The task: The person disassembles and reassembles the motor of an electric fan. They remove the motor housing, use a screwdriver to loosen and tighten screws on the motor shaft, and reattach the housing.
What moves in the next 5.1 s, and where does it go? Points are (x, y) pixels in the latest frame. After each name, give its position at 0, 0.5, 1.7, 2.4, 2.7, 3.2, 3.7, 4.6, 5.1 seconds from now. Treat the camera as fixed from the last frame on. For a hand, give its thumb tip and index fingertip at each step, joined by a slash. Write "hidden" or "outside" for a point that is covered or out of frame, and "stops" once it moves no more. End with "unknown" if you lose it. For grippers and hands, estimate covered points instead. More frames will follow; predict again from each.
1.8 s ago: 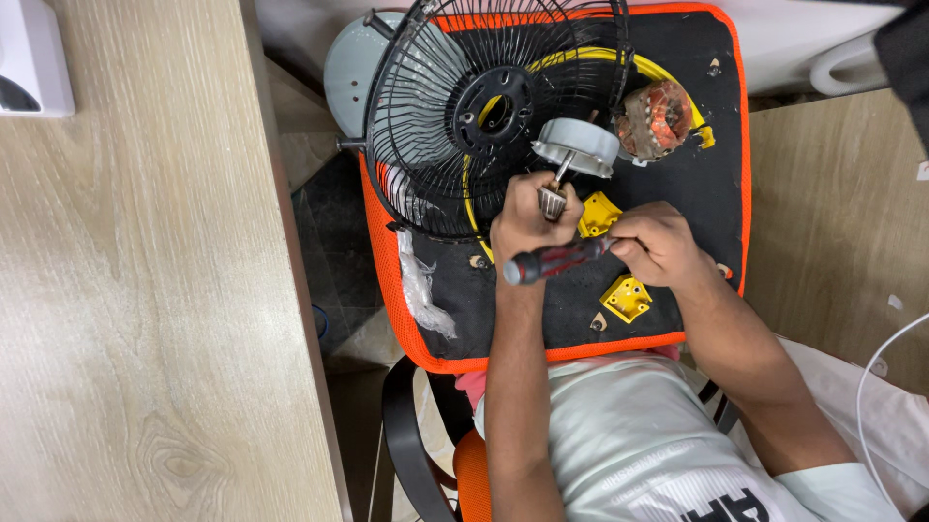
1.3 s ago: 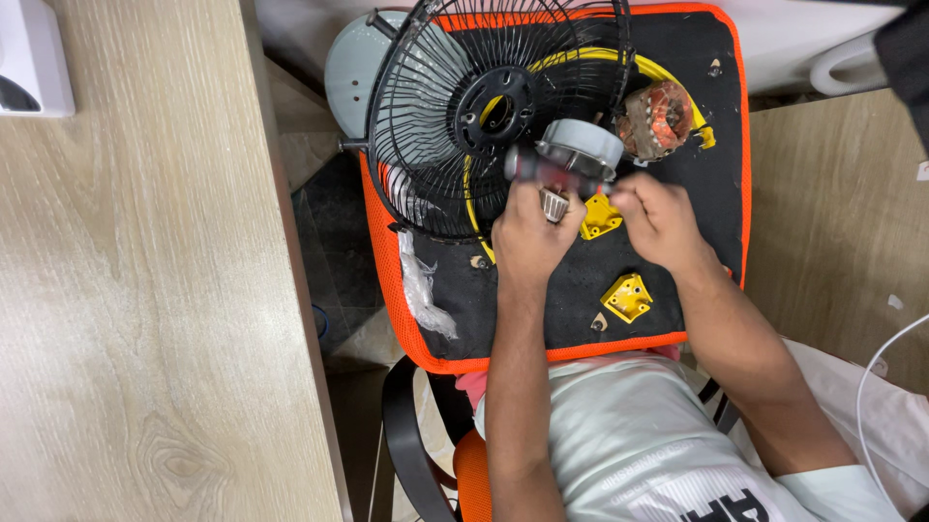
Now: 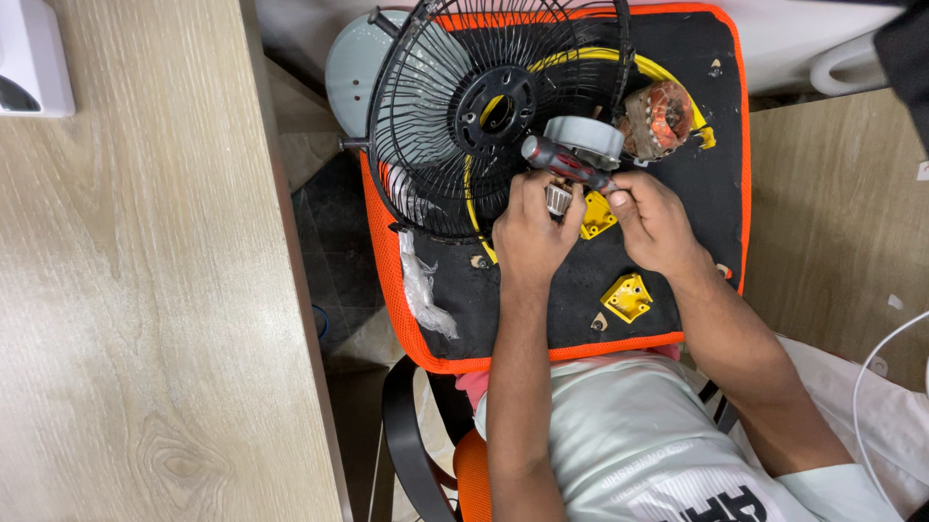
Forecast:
grey motor housing with rotor and shaft: (584, 142) (587, 166) (621, 203) stops
red and black screwdriver: (573, 165) (580, 117) stops
left hand: (578, 187)/(550, 175) (566, 199)/(556, 187) (584, 216)/(575, 209) stops
right hand: (613, 195)/(612, 188) (622, 182)/(611, 172) (629, 255)/(644, 197) (642, 206)/(617, 150) (641, 246)/(637, 187) (621, 215)/(624, 152) (613, 225)/(622, 148) (620, 250)/(627, 194) (629, 247)/(639, 199)

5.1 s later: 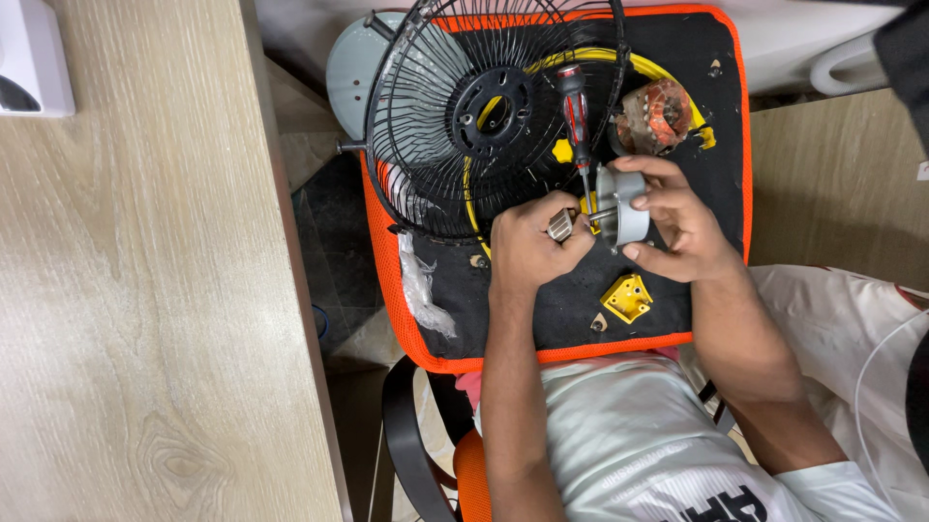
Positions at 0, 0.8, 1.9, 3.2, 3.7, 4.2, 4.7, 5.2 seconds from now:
grey motor housing with rotor and shaft: (621, 206) (628, 191) (600, 200) (601, 221) (586, 227) stops
left hand: (583, 219)/(576, 209) (596, 226)/(593, 196) (572, 197)/(570, 181) (569, 215)/(573, 198) (581, 209)/(577, 182) (583, 211)/(573, 191) (589, 221)/(580, 204) (584, 217)/(580, 196)
right hand: (626, 250)/(637, 202) (624, 229)/(639, 147) (583, 242)/(595, 169) (613, 254)/(608, 184) (623, 240)/(596, 180) (620, 243)/(593, 183) (615, 259)/(601, 191) (615, 253)/(596, 188)

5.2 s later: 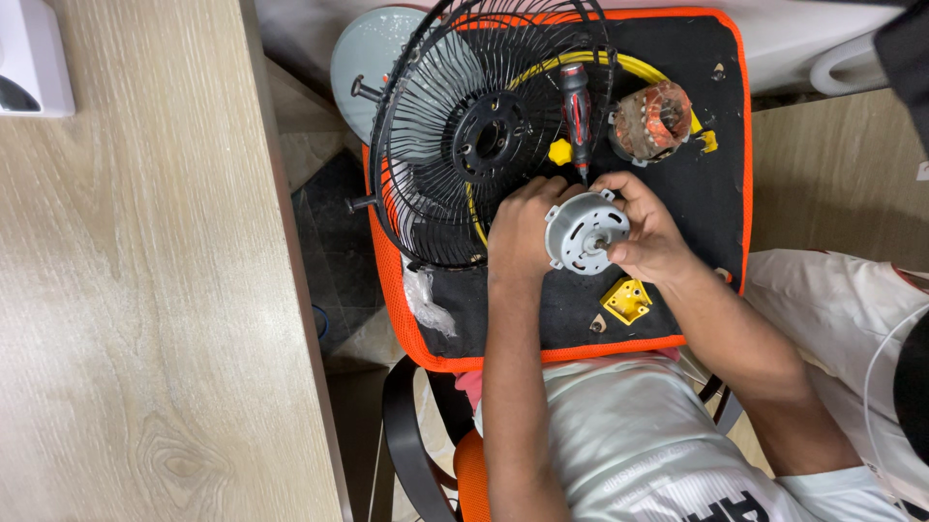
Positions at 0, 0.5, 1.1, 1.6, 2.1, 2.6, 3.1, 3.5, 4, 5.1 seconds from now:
grey motor housing with rotor and shaft: (586, 232) (588, 238) (589, 239) (581, 231) (578, 212) (587, 206) (611, 209) (599, 202) (600, 202) (579, 180)
left hand: (584, 215)/(580, 194) (583, 214)/(576, 205) (590, 222)/(584, 201) (588, 217)/(576, 198) (584, 207)/(571, 180) (594, 227)/(578, 169) (601, 214)/(571, 143) (589, 188)/(581, 161) (594, 187)/(587, 164) (612, 216)/(552, 144)
right hand: (615, 251)/(596, 186) (628, 221)/(599, 189) (617, 231)/(604, 198) (614, 214)/(597, 186) (597, 266)/(593, 192) (581, 255)/(600, 182) (588, 255)/(633, 184) (574, 253)/(607, 179) (579, 251)/(610, 176) (638, 178)/(631, 190)

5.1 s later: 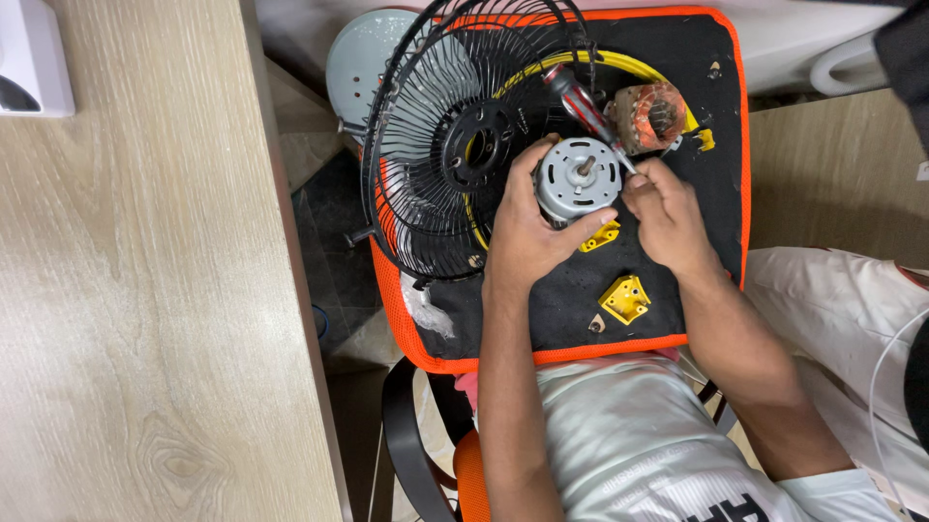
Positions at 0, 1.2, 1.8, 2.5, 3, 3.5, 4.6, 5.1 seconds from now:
grey motor housing with rotor and shaft: (579, 180) (581, 188) (579, 190) (582, 192) (582, 195) (578, 191) (576, 199) (580, 199)
red and black screwdriver: (591, 117) (611, 149) (646, 128) (727, 105) (595, 155) (591, 190) (585, 163) (628, 132)
left hand: (612, 216)/(551, 143) (611, 220)/(553, 155) (607, 221)/(554, 157) (606, 223)/(559, 156) (612, 234)/(558, 142) (612, 228)/(558, 146) (610, 232)/(563, 160) (612, 246)/(569, 157)
right hand: (638, 178)/(631, 190) (680, 166)/(662, 185) (714, 167)/(691, 195) (737, 165)/(702, 184) (665, 178)/(647, 198) (658, 191)/(658, 205) (646, 180)/(645, 203) (690, 167)/(673, 191)

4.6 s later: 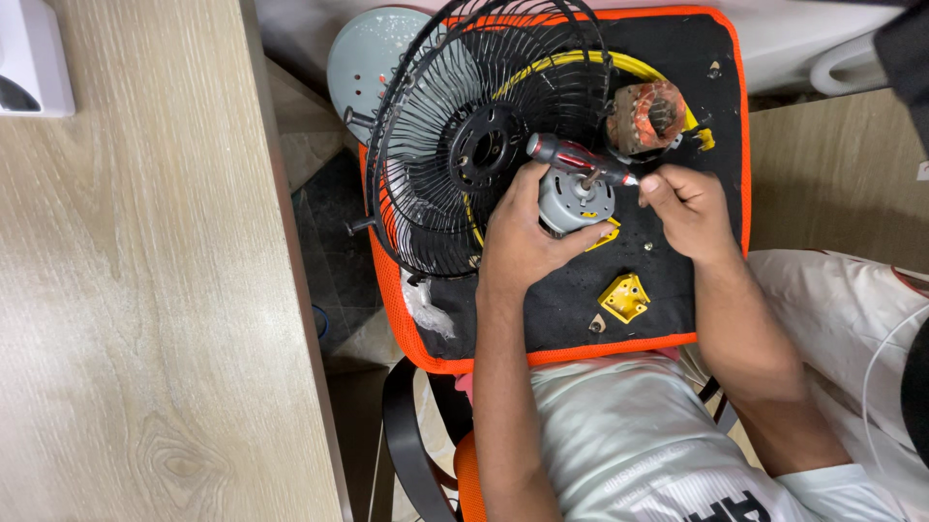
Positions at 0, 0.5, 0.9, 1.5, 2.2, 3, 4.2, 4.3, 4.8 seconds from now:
red and black screwdriver: (585, 162) (628, 131) (638, 140) (588, 196) (661, 224) (599, 157) (602, 210) (624, 236) (604, 210)
left hand: (610, 231)/(563, 159) (612, 245)/(569, 156) (614, 242)/(570, 153) (611, 234)/(565, 151) (608, 238)/(569, 149) (610, 234)/(562, 158) (610, 240)/(563, 155) (608, 237)/(566, 153) (610, 242)/(556, 138)
right hand: (646, 179)/(645, 202) (690, 167)/(672, 191) (701, 183)/(680, 199) (649, 190)/(656, 213) (720, 185)/(702, 216) (673, 150)/(676, 196) (687, 164)/(701, 200) (706, 176)/(702, 211) (679, 161)/(700, 199)

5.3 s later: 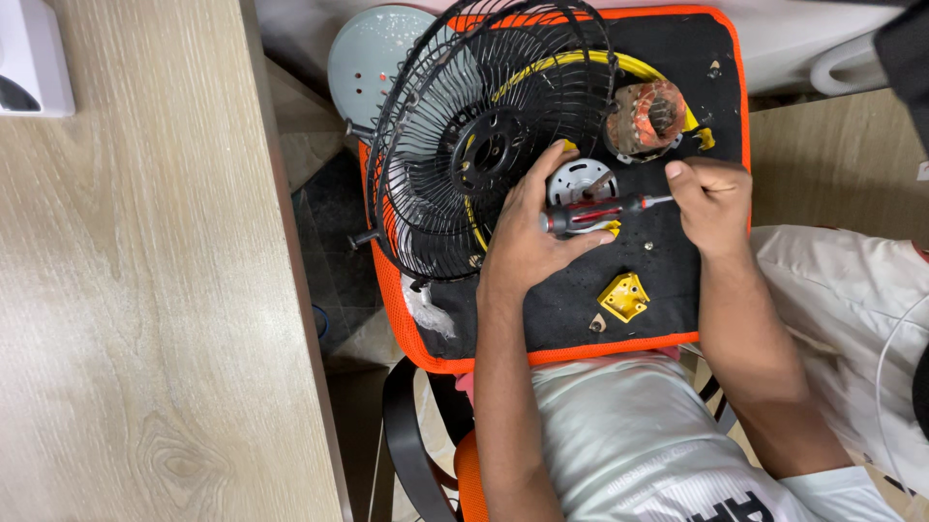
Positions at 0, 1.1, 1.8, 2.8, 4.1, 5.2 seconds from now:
grey motor housing with rotor and shaft: (581, 190) (588, 199) (594, 212) (596, 219) (596, 224) (609, 222)
red and black screwdriver: (598, 213) (640, 156) (620, 180) (636, 187) (603, 199) (608, 179)
left hand: (611, 243)/(561, 138) (615, 245)/(585, 152) (609, 252)/(576, 162) (612, 265)/(591, 171) (610, 271)/(598, 183) (610, 263)/(582, 181)
right hand: (673, 164)/(691, 201) (707, 141)/(695, 184) (705, 157)/(691, 194) (699, 156)/(695, 196) (676, 160)/(682, 200) (681, 157)/(674, 198)

